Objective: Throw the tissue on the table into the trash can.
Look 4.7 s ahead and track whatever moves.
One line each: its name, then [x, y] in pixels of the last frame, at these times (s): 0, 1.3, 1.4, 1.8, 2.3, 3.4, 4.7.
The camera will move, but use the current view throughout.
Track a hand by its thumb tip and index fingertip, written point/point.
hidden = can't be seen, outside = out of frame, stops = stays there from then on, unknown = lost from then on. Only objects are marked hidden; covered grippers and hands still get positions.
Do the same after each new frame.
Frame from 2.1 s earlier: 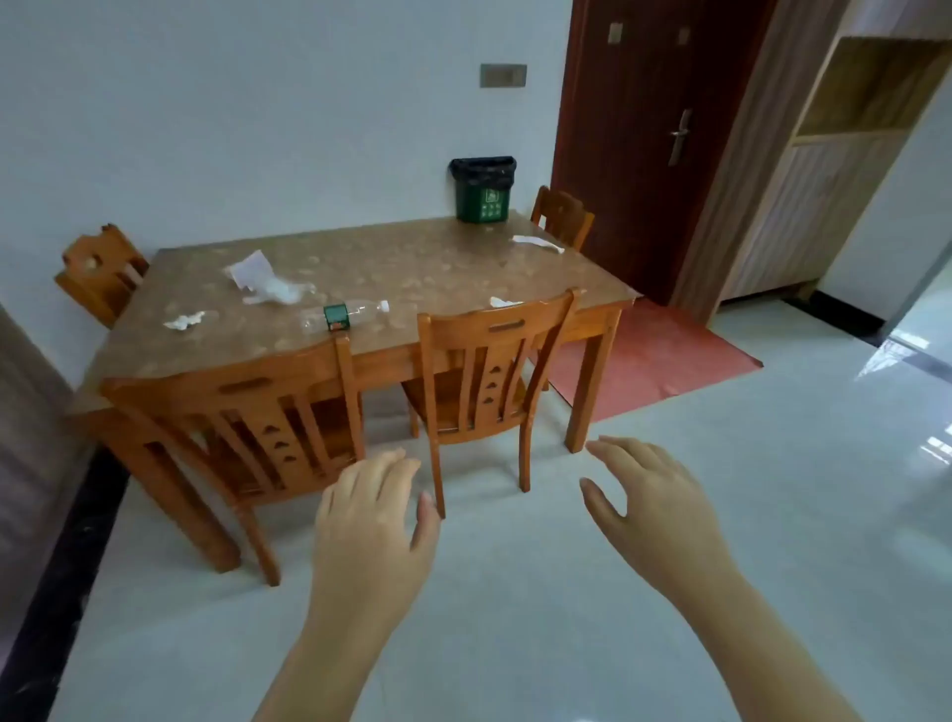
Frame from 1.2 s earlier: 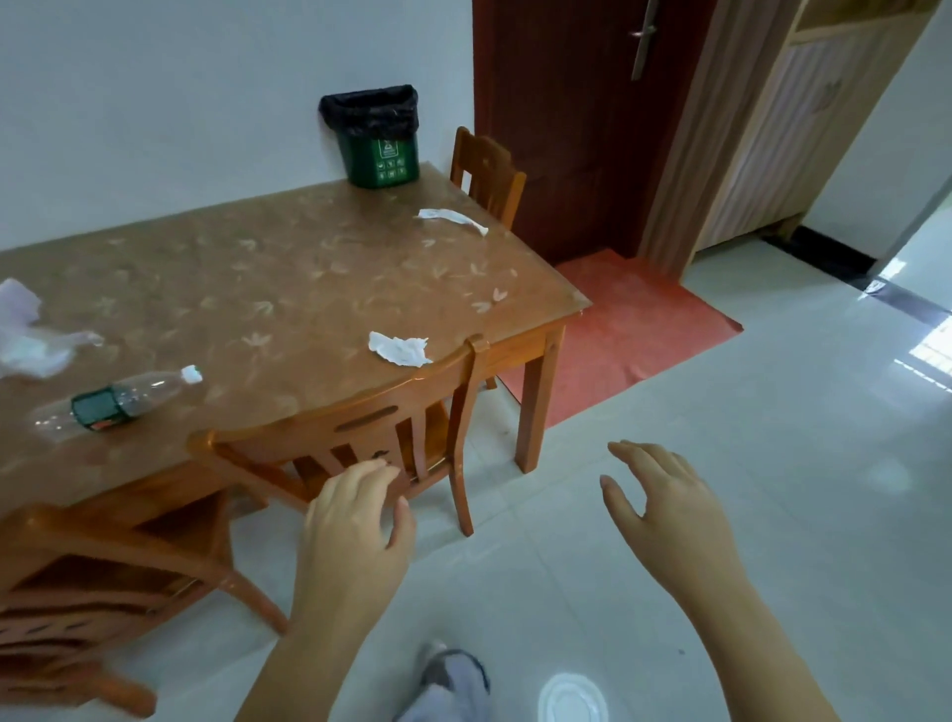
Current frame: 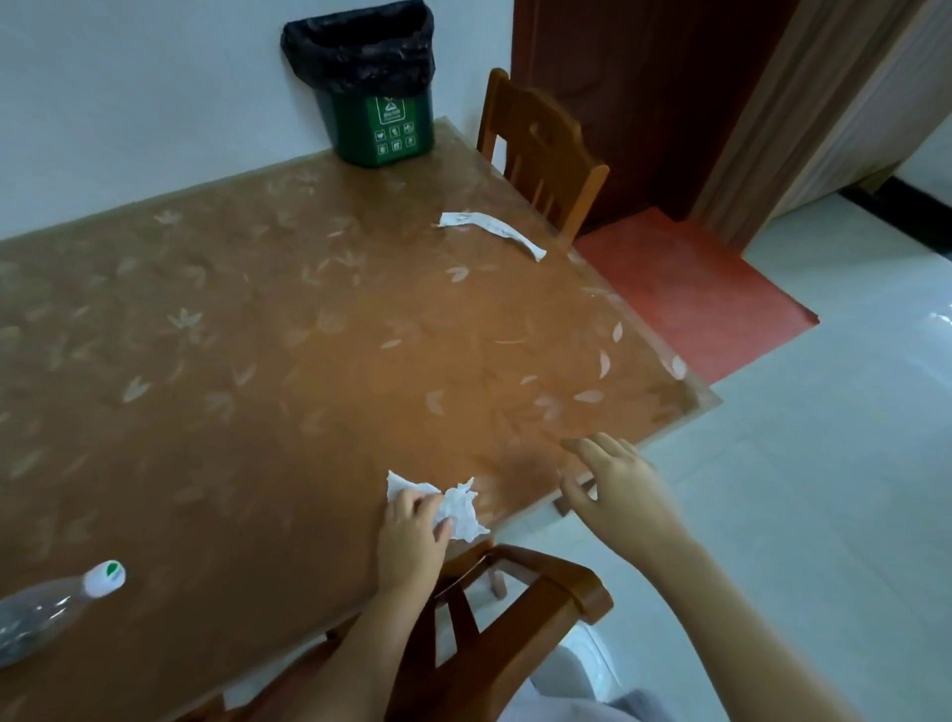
crumpled white tissue: [442, 506] [938, 286] [916, 260] [834, 138] [703, 108] [529, 204] [483, 98]
long twisted tissue strip: [494, 226] [494, 226] [494, 226] [494, 226] [494, 226] [495, 221] [444, 86]
left hand: [449, 539]/[443, 515] [927, 287]/[911, 286] [904, 260]/[891, 257] [823, 137]/[814, 141] [700, 109]/[695, 110] [537, 213]/[531, 203] [485, 107]/[482, 95]
right hand: [559, 466]/[558, 439] outside outside [898, 159]/[891, 144] [732, 103]/[715, 101] [509, 202]/[492, 207] [474, 77]/[480, 74]

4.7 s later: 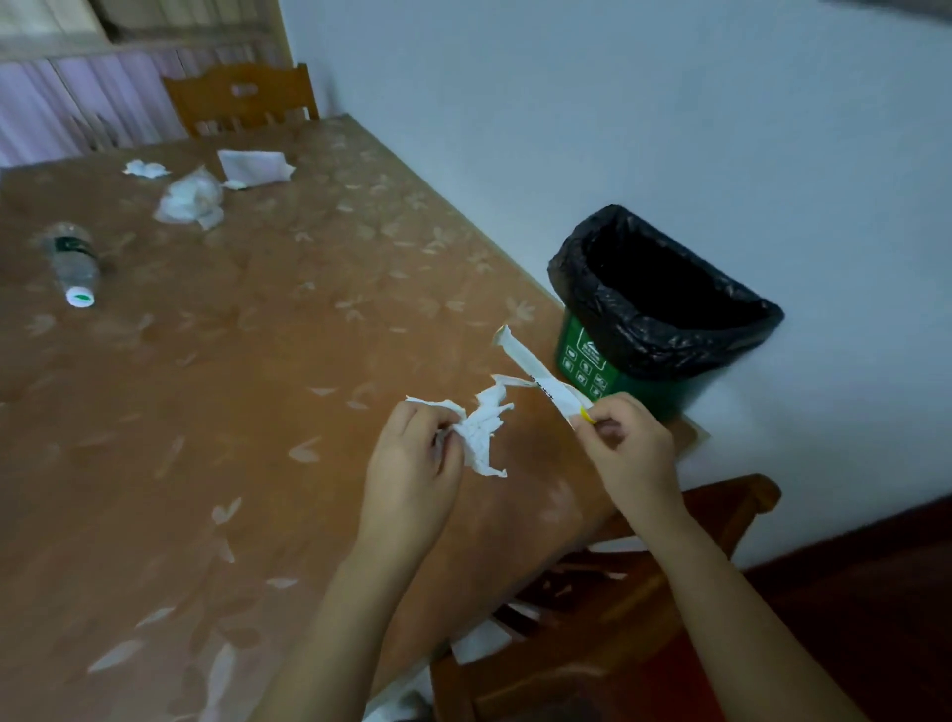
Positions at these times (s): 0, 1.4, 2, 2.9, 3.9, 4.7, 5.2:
crumpled white tissue: [472, 430] [684, 270] hidden hidden hidden hidden hidden
long twisted tissue strip: [544, 380] [723, 302] hidden hidden hidden hidden hidden
left hand: [444, 436]/[457, 424] [667, 260]/[667, 259] [580, 358]/[553, 357] outside unknown
right hand: [574, 417]/[585, 425] [778, 309]/[766, 291] [652, 338]/[632, 315] outside unknown

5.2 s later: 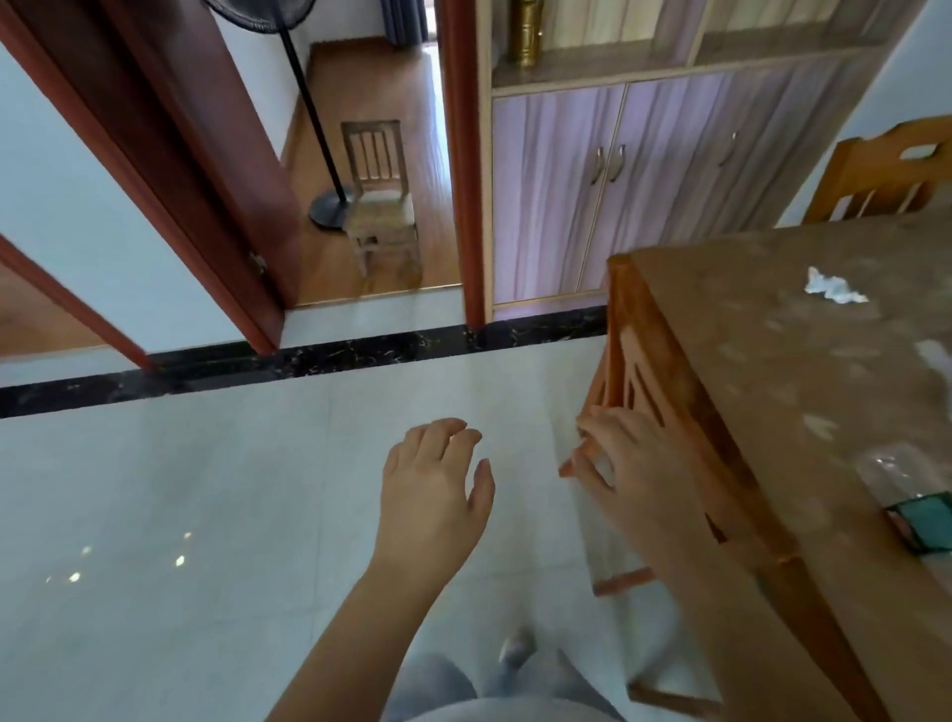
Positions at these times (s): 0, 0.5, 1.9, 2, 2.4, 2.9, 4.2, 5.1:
small crumpled tissue wad: [835, 287] [835, 287] [835, 287] [835, 287] [835, 287] [840, 288] outside [866, 241]
flat folded white tissue: hidden hidden outside outside outside outside outside [910, 212]
left hand: [480, 460]/[475, 447] [441, 222]/[442, 229] [764, 77]/[770, 87] [783, 81]/[789, 93] [841, 128]/[848, 138] [887, 169]/[892, 181] outside [910, 213]/[918, 213]
right hand: [570, 440]/[580, 424] [499, 217]/[512, 222] [779, 114]/[799, 114] [795, 120]/[815, 121] [828, 206]/[847, 214] [825, 267]/[834, 281] outside [850, 233]/[864, 218]

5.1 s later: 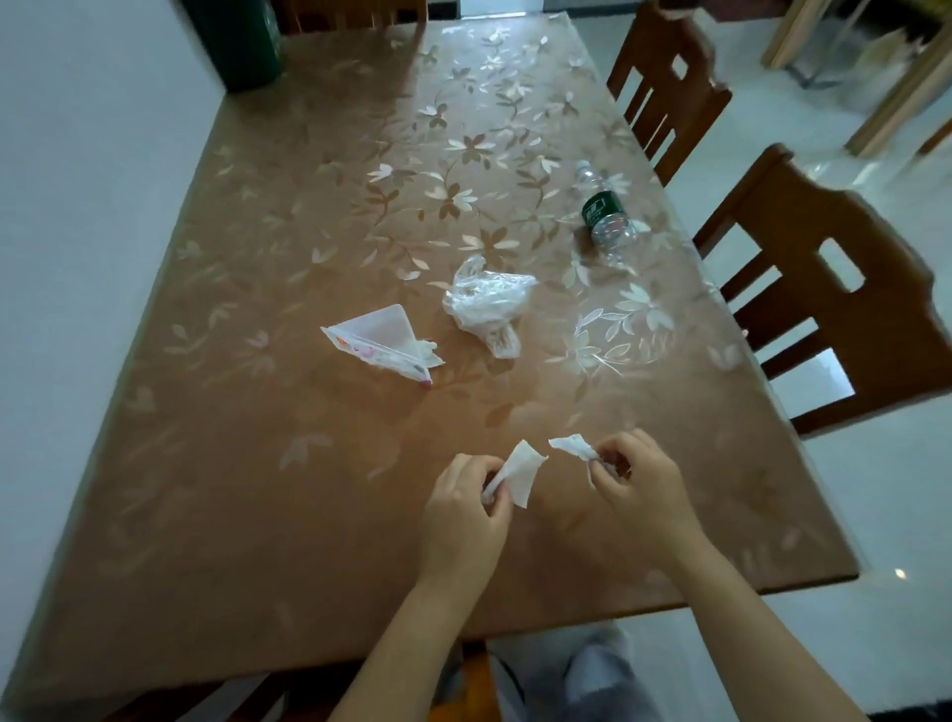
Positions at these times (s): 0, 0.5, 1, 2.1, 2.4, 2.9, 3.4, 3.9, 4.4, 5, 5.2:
small crumpled tissue wad: [577, 448] outside outside outside outside [866, 4] outside outside outside outside outside
flat folded white tissue: [518, 472] [916, 525] outside outside outside outside outside outside outside outside outside
left hand: [503, 484]/[504, 471] [895, 536]/[897, 520] outside outside outside outside outside outside outside outside outside
right hand: [595, 467]/[595, 465] outside outside outside outside outside outside outside outside outside outside

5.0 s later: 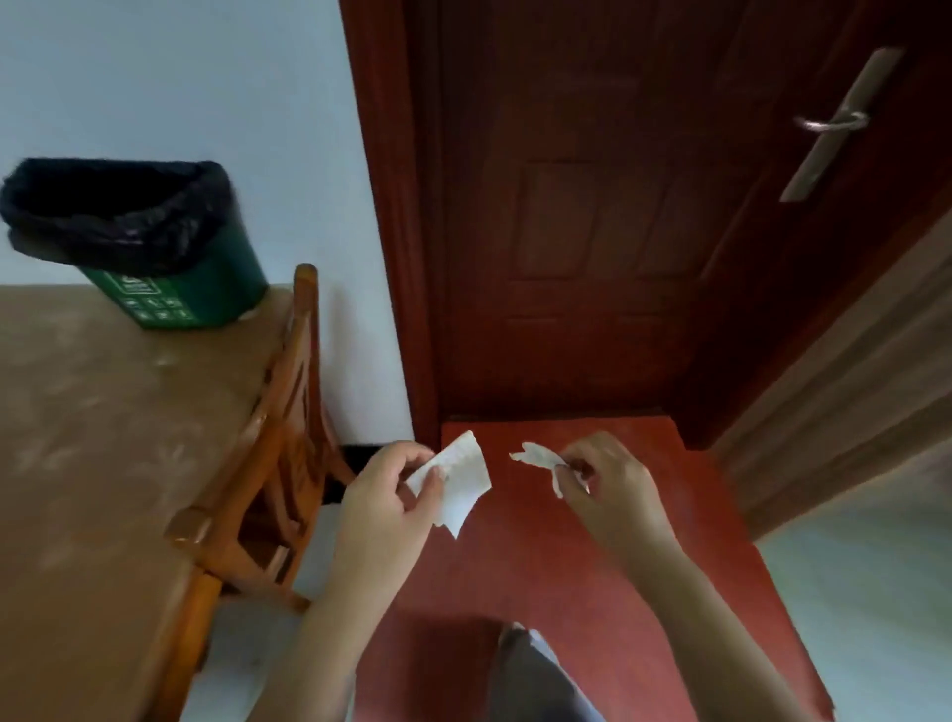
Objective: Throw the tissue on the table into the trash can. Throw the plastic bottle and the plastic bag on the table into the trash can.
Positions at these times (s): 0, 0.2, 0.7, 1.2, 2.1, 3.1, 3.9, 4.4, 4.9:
small crumpled tissue wad: [541, 459] [506, 338] [336, 245] [174, 175] [148, 192] hidden hidden hidden hidden
flat folded white tissue: [455, 479] [434, 366] [264, 245] [118, 210] [107, 157] hidden hidden hidden hidden
left hand: [440, 464]/[436, 460] [413, 357]/[413, 356] [238, 254]/[244, 237] [93, 222]/[93, 204] [97, 172]/[103, 176] [180, 420]/[167, 454] outside unknown
right hand: [561, 471]/[561, 476] [525, 342]/[527, 347] [354, 243]/[352, 240] [191, 168]/[188, 167] [199, 152]/[189, 146] [154, 342]/[127, 352] outside unknown

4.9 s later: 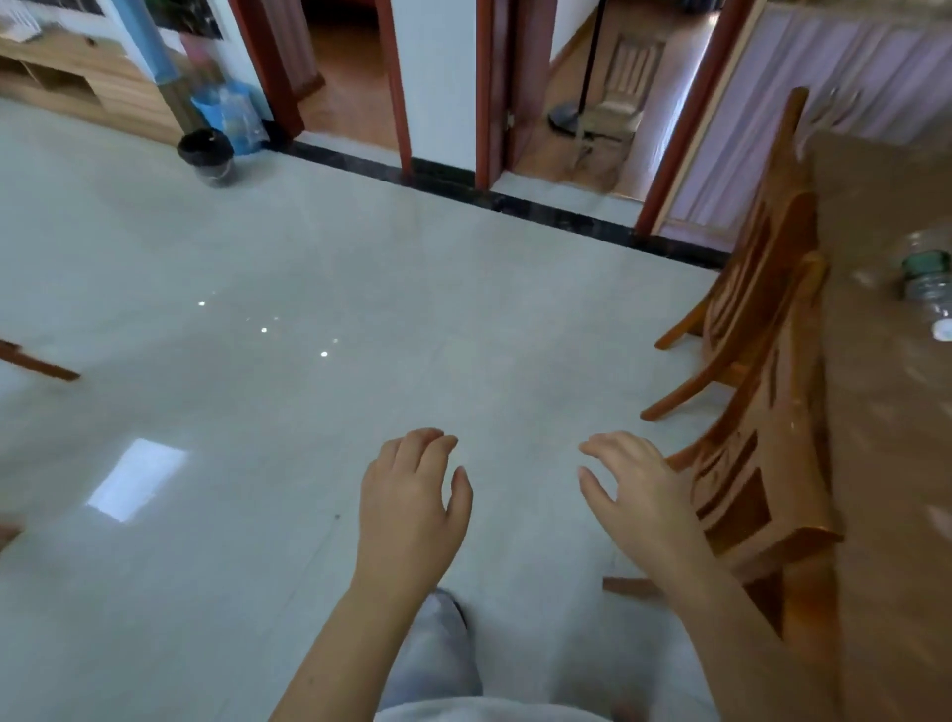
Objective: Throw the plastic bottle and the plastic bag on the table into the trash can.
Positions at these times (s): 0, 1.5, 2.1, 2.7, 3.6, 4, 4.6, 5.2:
clear plastic bottle with green label: [928, 280] [928, 280] [928, 280] [937, 287] [947, 159] outside [943, 173] outside
crumpled translucent plastic bag: outside outside outside outside outside outside outside [897, 261]
left hand: [456, 464]/[451, 448] [757, 94]/[758, 101] [921, 174]/[923, 185] [910, 265]/outside [913, 162]/[920, 144] [921, 159]/[927, 143] [905, 170]/[924, 154] [917, 171]/outside
right hand: [585, 470]/[583, 455] [819, 146]/[826, 145] [950, 212]/outside outside outside outside outside [926, 215]/[928, 207]

